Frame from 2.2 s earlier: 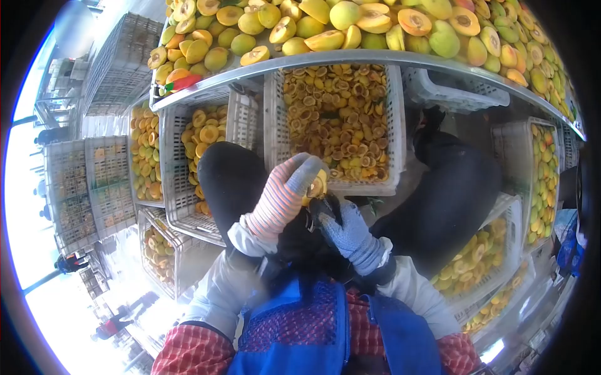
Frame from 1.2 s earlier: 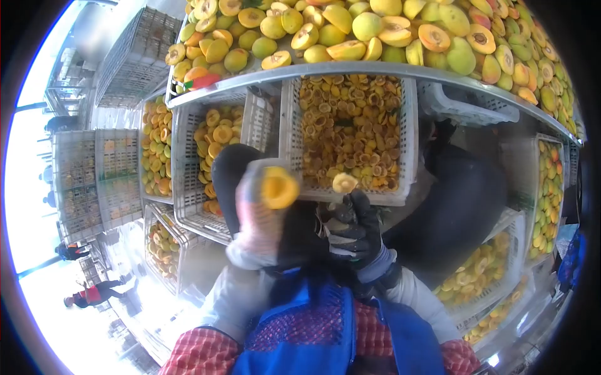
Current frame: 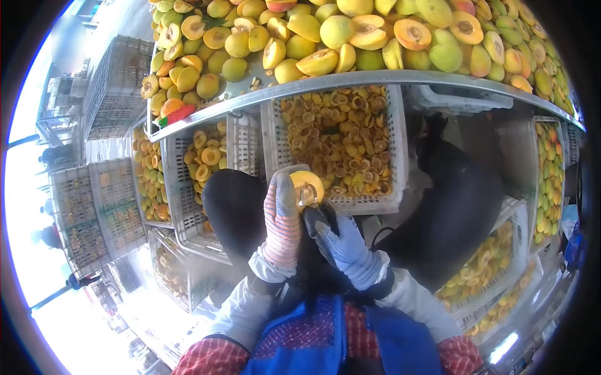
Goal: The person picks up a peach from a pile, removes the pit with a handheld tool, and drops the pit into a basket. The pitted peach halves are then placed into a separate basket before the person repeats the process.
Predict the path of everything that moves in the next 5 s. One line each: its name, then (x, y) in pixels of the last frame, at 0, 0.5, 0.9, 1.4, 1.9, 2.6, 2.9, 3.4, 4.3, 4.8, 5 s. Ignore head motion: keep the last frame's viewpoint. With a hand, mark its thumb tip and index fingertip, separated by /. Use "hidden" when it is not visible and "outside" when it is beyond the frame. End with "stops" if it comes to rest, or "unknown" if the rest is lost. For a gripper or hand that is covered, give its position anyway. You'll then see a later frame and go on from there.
metal pitting tool with dark handle: (309, 206) (319, 229) (328, 230) (322, 239) (321, 236) (325, 239) (321, 234) (336, 214) (340, 176) (320, 215) (327, 225)
yellow peach half: (305, 189) (322, 213) (329, 213) (322, 221) (319, 217) (323, 219) (319, 214) (192, 201) hidden hidden hidden
yellow-green peach half: (235, 69) (235, 69) (235, 69) (235, 69) (235, 69) (235, 69) (235, 69) (235, 69) (276, 128) (318, 197) (326, 203)
left hand: (282, 177)/(303, 172) (307, 194)/(322, 193) (326, 195)/(330, 195) (307, 198)/(330, 205) (308, 195)/(320, 211) (311, 197)/(324, 205) (297, 192)/(312, 199) (191, 200)/(184, 197) (280, 121)/(282, 103) (300, 181)/(318, 180) (311, 188)/(327, 188)
right hand: (314, 224)/(309, 213) (315, 243)/(316, 225) (336, 243)/(321, 257) (331, 231)/(330, 263) (329, 227)/(329, 258) (333, 230)/(331, 262) (329, 225)/(327, 256) (347, 209)/(329, 236) (351, 189)/(330, 192) (317, 233)/(326, 208) (324, 240)/(329, 212)

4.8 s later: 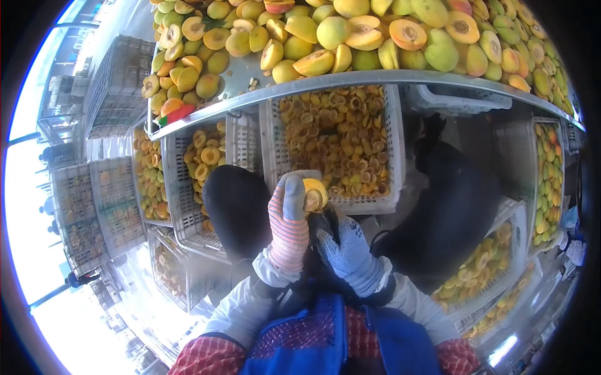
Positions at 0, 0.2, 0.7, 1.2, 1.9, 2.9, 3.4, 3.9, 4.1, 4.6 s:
metal pitting tool with dark handle: (316, 214) (322, 223) (322, 229) (336, 210) (324, 227) (334, 237) (327, 208) (346, 188) (344, 188) (324, 199)
yellow-green peach half: (313, 195) (320, 202) (321, 210) (327, 197) (319, 212) (317, 212) hidden hidden hidden hidden
yellow peach half: (285, 72) (285, 72) (285, 72) (285, 72) (285, 72) (285, 72) (285, 72) (256, 69) (268, 64) (320, 177)
left hand: (294, 179)/(313, 179) (305, 186)/(322, 187) (319, 186)/(329, 195) (314, 188)/(328, 181) (300, 194)/(324, 195) (302, 187)/(329, 198) (221, 129)/(211, 122) (265, 78)/(241, 67) (281, 65)/(256, 54) (307, 166)/(310, 152)
right hand: (312, 231)/(322, 206) (319, 238)/(324, 210) (320, 242)/(322, 218) (327, 230)/(330, 209) (320, 243)/(324, 215) (341, 229)/(338, 262) (334, 208)/(324, 233) (351, 190)/(336, 213) (347, 187)/(333, 209) (321, 219)/(320, 199)

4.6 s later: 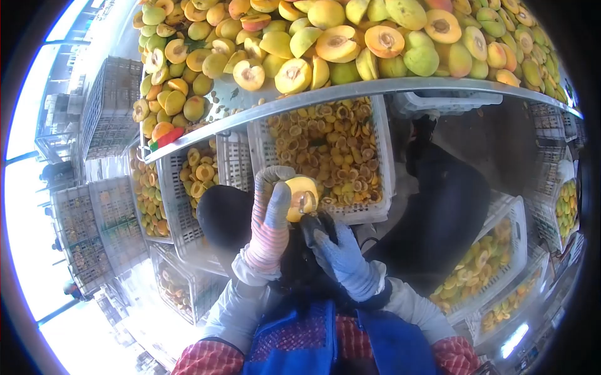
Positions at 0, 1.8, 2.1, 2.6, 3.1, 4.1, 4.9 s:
metal pitting tool with dark handle: (310, 216) (320, 232) (319, 214) (313, 204) (318, 233) (317, 239) (318, 240)
yellow peach half: (300, 198) (183, 210) hidden hidden hidden hidden hidden
yellow peach half: (249, 75) (249, 75) (249, 75) (293, 177) (311, 207) (320, 215) (294, 218)
left hand: (286, 189)/(290, 174) (185, 202)/(173, 195) (248, 82)/(225, 69) (288, 161)/(281, 149) (287, 207)/(301, 191) (327, 214)/(331, 208) (272, 204)/(291, 205)
right hand: (308, 236)/(306, 215) (327, 228)/(318, 256) (326, 216)/(312, 243) (320, 220)/(307, 213) (312, 249)/(316, 221) (325, 251)/(309, 252) (334, 226)/(325, 251)

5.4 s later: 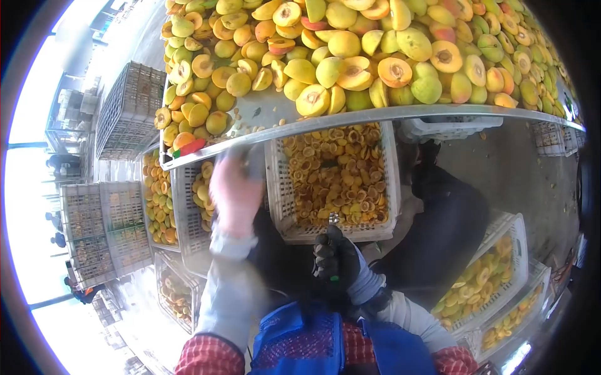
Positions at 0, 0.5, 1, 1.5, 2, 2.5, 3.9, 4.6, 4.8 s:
metal pitting tool with dark handle: (333, 226) (347, 213) (353, 206) (336, 233) (340, 242) (338, 246) (339, 221) (351, 220) (363, 212)
large yellow peach half: (313, 100) (316, 98) (315, 152) (327, 219) (337, 225) (332, 231) hidden hidden hidden
large yellow-orange peach half: hidden hidden hidden hidden hidden hidden hidden (282, 103) (291, 117)
orange peach half with pit: (394, 72) (394, 72) (394, 72) (394, 72) (394, 72) (394, 72) (397, 72) (362, 97) (362, 97)
left hand: (257, 152)/(247, 145) (321, 103)/(297, 86) (314, 146)/(307, 128) (313, 213)/(319, 199) (336, 216)/(340, 211) (342, 224)/(342, 219) (388, 86)/(384, 53) (293, 113)/(279, 89) (306, 114)/(294, 109)
right hand: (335, 228)/(326, 240) (346, 216)/(335, 227) (352, 220)/(337, 213) (334, 248)/(337, 229) (337, 253)/(332, 241) (346, 257)/(329, 270) (343, 224)/(330, 245) (351, 223)/(338, 237) (355, 226)/(348, 223)

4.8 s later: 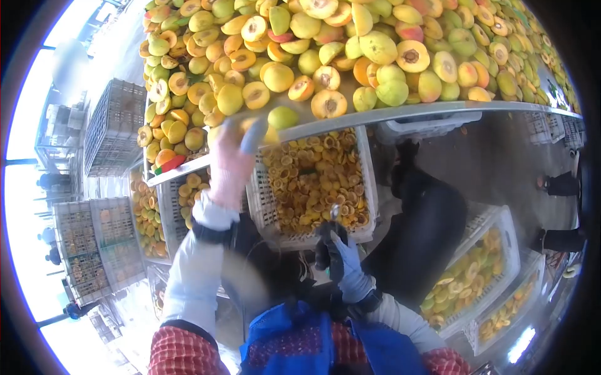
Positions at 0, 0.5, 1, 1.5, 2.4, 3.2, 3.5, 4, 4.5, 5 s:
metal pitting tool with dark handle: (334, 217) (315, 232) (302, 258) (302, 263) (307, 261) (308, 261) (302, 275) (308, 263) (308, 268) (306, 271)
large yellow-orange peach half: (257, 132) (287, 236) (295, 241) (297, 246) (302, 246) (309, 247) (306, 260) (309, 247) (303, 252) (303, 250)
left hand: (269, 128)/(260, 124) (268, 224)/(284, 220) (276, 236)/(289, 231) (295, 235)/(300, 230) (296, 232)/(301, 230) (292, 227)/(310, 236) (296, 248)/(320, 243) (290, 225)/(316, 235) (266, 230)/(312, 228) (283, 228)/(311, 231)
right hand: (327, 232)/(321, 229) (310, 252)/(311, 236) (299, 271)/(303, 251) (310, 271)/(299, 268) (311, 271)/(306, 268) (315, 258)/(312, 285) (313, 268)/(311, 296) (318, 258)/(317, 284) (317, 260)/(313, 288) (316, 262)/(313, 292)

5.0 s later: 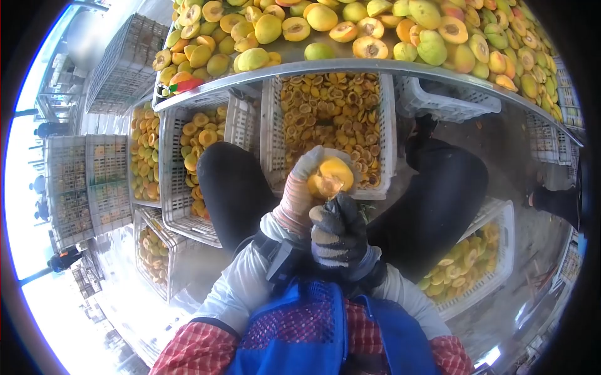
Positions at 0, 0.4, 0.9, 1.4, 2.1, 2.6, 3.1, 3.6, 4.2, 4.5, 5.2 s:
metal pitting tool with dark handle: (332, 202) (330, 190) (339, 170) (331, 150) (328, 181) (331, 191) (329, 193) (353, 191) (327, 168) (349, 147) (324, 187)
large yellow-orange peach half: (331, 178) (247, 177) hidden hidden hidden hidden hidden hidden hidden hidden hidden
yellow-green peach half: (253, 60) (253, 60) (253, 60) (310, 126) (325, 153) (333, 163) (335, 171) (319, 172) hidden hidden hidden
yellow-orange peach half: (273, 59) (273, 59) (273, 59) (273, 59) (273, 59) (273, 59) (273, 59) (273, 59) (273, 59) (284, 54) (331, 156)
left hand: (315, 148)/(342, 159) (221, 162)/(241, 158) (253, 63)/(231, 55) (308, 91)/(315, 107) (319, 136)/(325, 136) (336, 142)/(339, 148) (333, 148)/(340, 158) (308, 146)/(328, 160) (269, 58)/(255, 52) (297, 52)/(282, 40) (327, 132)/(335, 137)
right hand: (344, 193)/(337, 228) (343, 184)/(330, 204) (348, 175)/(327, 189) (341, 168)/(328, 155) (321, 194)/(325, 174) (329, 201)/(325, 187) (333, 212)/(324, 197) (357, 181)/(355, 215) (334, 171)/(320, 192) (352, 156)/(331, 168) (318, 198)/(318, 188)

